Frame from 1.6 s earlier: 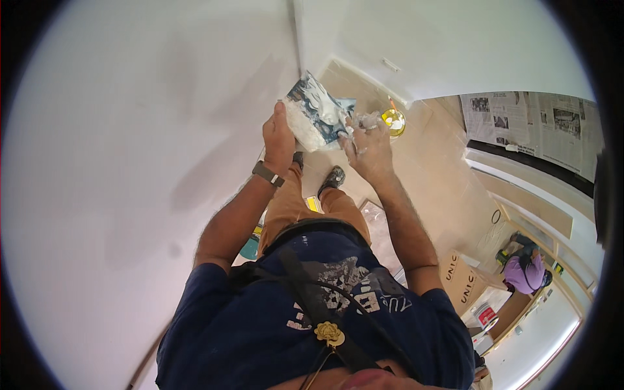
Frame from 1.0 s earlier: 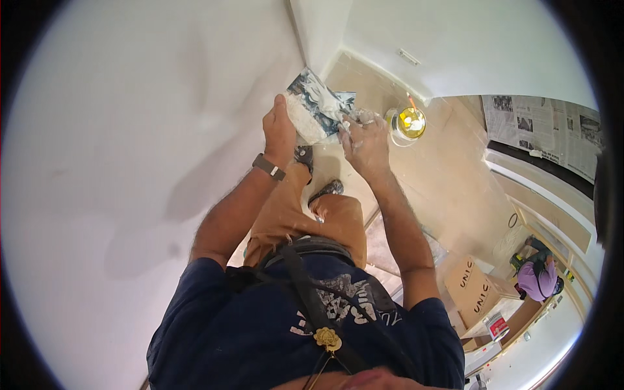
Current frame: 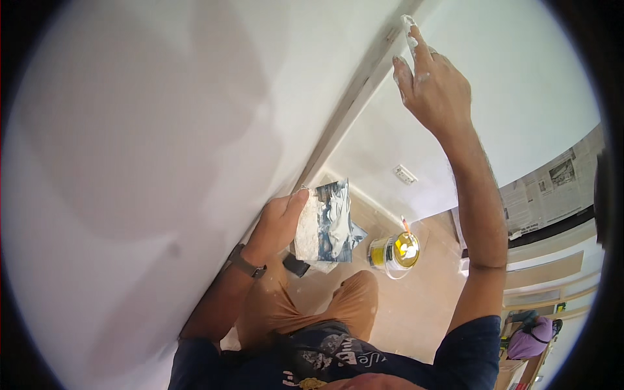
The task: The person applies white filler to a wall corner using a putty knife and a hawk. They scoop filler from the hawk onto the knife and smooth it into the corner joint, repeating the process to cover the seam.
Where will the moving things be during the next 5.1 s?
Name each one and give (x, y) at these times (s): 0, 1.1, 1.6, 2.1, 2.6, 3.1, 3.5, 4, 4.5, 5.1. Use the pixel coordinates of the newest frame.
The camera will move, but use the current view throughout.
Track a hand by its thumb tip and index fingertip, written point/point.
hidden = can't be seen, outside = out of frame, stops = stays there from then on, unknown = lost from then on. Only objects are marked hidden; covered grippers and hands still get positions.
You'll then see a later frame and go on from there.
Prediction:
wide metal scraper blades loaded with white filler (hawk): (326, 223) (326, 224) (324, 224) (324, 223) (326, 223) (324, 224) (322, 222) (317, 224) (333, 230) (339, 246)
left hand: (303, 193)/(310, 211) (306, 191)/(318, 209) (307, 191)/(318, 208) (306, 190)/(318, 208) (306, 190)/(316, 208) (306, 192)/(317, 209) (300, 193)/(311, 207) (284, 205)/(301, 205) (305, 219)/(324, 212) (312, 232)/(327, 240)
right hand: (401, 61)/(413, 26) (382, 61)/(400, 29) (380, 57)/(398, 29) (396, 51)/(413, 26) (404, 24)/(420, 2) (405, 19)/(416, 7) (360, 142)/(363, 113) (344, 239)/(336, 237) (336, 245)/(337, 231) (333, 243)/(327, 232)

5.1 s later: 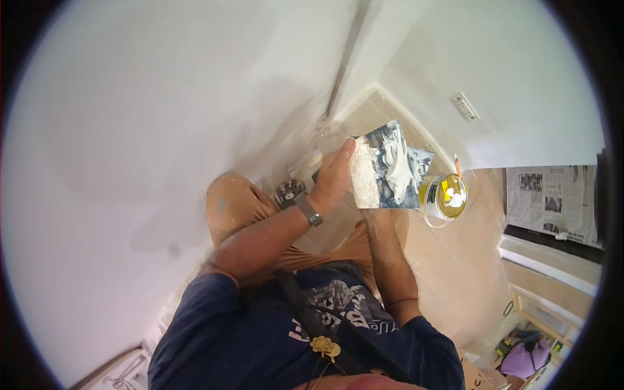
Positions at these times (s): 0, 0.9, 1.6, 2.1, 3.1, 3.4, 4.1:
wide metal scraper blades loaded with white filler (hawk): (387, 169) (382, 161) (374, 162) (374, 134) (374, 110) (382, 107) (382, 101)
narrow putty knife: hidden hidden hidden (461, 166) (408, 118) (420, 112) hidden
left hand: (351, 140)/(370, 156) (354, 150)/(361, 146) (333, 141)/(354, 141) (340, 114)/(356, 111) (361, 107)/(362, 102) (367, 119)/(364, 109) (375, 112)/(366, 112)
right hand: (378, 163)/(372, 148) (370, 164)/(375, 146) (357, 165)/(365, 147) (455, 173)/(450, 168) (417, 129)/(421, 120) (430, 124)/(437, 114) unknown

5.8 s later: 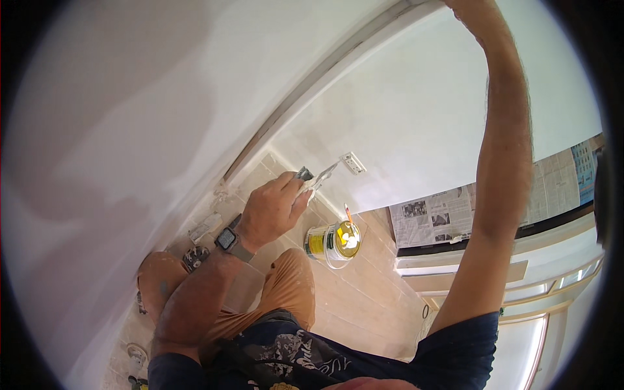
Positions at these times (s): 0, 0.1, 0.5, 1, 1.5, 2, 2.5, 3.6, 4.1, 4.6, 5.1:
wide metal scraper blades loaded with white filler (hawk): (318, 180) (314, 179) (317, 181) (310, 180) (311, 192) (312, 193) (312, 193) (276, 176) (269, 211) stops
narrow putty knife: hidden (410, 2) (387, 16) (357, 37) (329, 60) (327, 55) (323, 59) (358, 177) (316, 218) (303, 223) (296, 225)
left hand: (307, 194)/(298, 189) (305, 193)/(296, 188) (307, 196)/(299, 190) (305, 196)/(296, 191) (305, 204)/(297, 199) (308, 206)/(299, 200) (306, 206)/(298, 200) (254, 158)/(266, 161) (245, 188)/(254, 200) (249, 190)/(254, 203) (253, 191)/(256, 202)

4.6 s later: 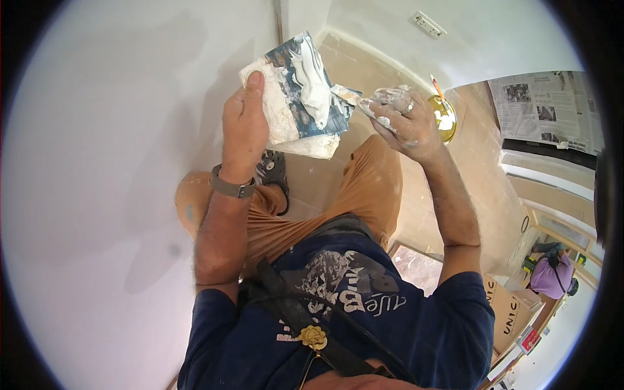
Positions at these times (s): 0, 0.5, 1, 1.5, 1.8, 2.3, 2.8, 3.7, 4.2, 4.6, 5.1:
wide metal scraper blades loaded with white filler (hawk): (295, 94) (294, 93) (303, 96) (304, 157) (306, 174) (302, 190) (301, 192) (305, 191) stops
narrow putty knife: (354, 98) (346, 102) (329, 94) (301, 27) (282, 26) (280, 21) outside outside outside outside outside
left hand: (254, 75)/(279, 87) (257, 74)/(279, 84) (280, 84)/(281, 101) (309, 131)/(297, 143) (318, 132)/(306, 147) (323, 135)/(312, 145) (325, 138)/(313, 147) (327, 138)/(316, 147) (329, 140)/(316, 149) (331, 143)/(317, 152) (331, 145)/(318, 154)
right hand: (378, 118)/(374, 107) (373, 124)/(362, 109) (356, 115)/(351, 103) (312, 34)/(314, 26) (285, 29)/(290, 25) (277, 21)/(288, 18) (277, 4)/outside outside outside outside (284, 1)/outside

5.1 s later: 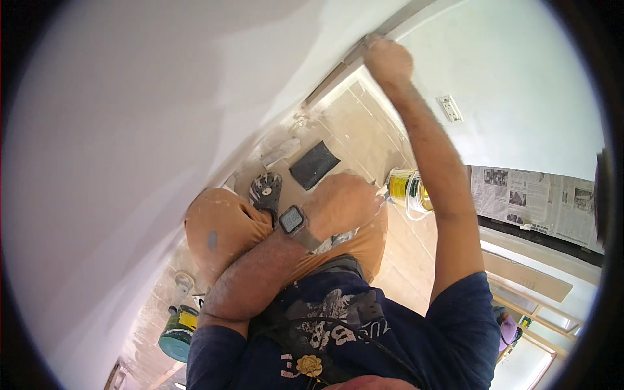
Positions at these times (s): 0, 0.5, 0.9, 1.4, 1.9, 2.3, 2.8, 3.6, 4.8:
wide metal scraper blades loaded with white filler (hawk): (339, 238) (355, 217) (362, 158) (359, 134) (369, 138) (372, 138) (367, 135) (329, 111) (327, 121)
narrow putty knife: (369, 41) (441, 60) (414, 147) (396, 154) (377, 156) (376, 155) (369, 155) (365, 133) (326, 82)
left hand: (380, 202)/(359, 203) (377, 191)/(355, 194) (354, 130)/(339, 146) (350, 125)/(339, 123) (356, 140)/(353, 130) (360, 146)/(354, 139) (356, 149)/(344, 148) (311, 112)/(301, 107) (281, 127)/(287, 136)
right hand: (372, 49)/(374, 48) (451, 71)/(452, 72) (426, 156)/(422, 149) (402, 168)/(396, 166) (388, 167)/(379, 165) (389, 165)/(379, 163) (381, 165)/(371, 166) (371, 145)/(362, 139) (322, 80)/(321, 82)

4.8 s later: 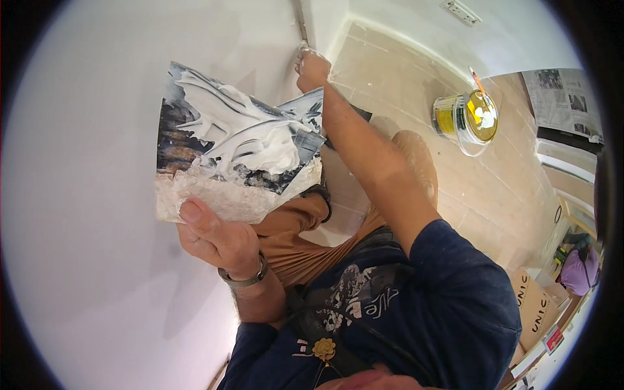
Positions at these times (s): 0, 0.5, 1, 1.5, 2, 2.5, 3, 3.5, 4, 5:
wide metal scraper blades loaded with white filler (hawk): (239, 144) (241, 147) (254, 139) (258, 144) (257, 146) (258, 145) (254, 147) (342, 169) (353, 181) (353, 187)
narrow putty knife: (303, 48) (306, 63) (306, 58) (307, 46) (298, 25) (302, 48) (295, 27) (333, 81) (317, 43) outside
left hand: (177, 202)/(209, 186) (190, 211)/(206, 187) (191, 205)/(210, 179) (197, 211)/(213, 182) (196, 204)/(212, 170) (203, 204)/(214, 167) (202, 207)/(215, 173) (316, 194)/(306, 183) (344, 216)/(326, 202) (336, 224)/(322, 206)
right hand: (298, 48)/(298, 51) (301, 78)/(300, 79) (294, 74)/(295, 73) (295, 58)/(296, 60) (288, 32)/(289, 33) (295, 55)/(296, 57) (291, 51)/(294, 50) (333, 85)/(332, 81) (313, 49)/(319, 45) (294, 9)/outside

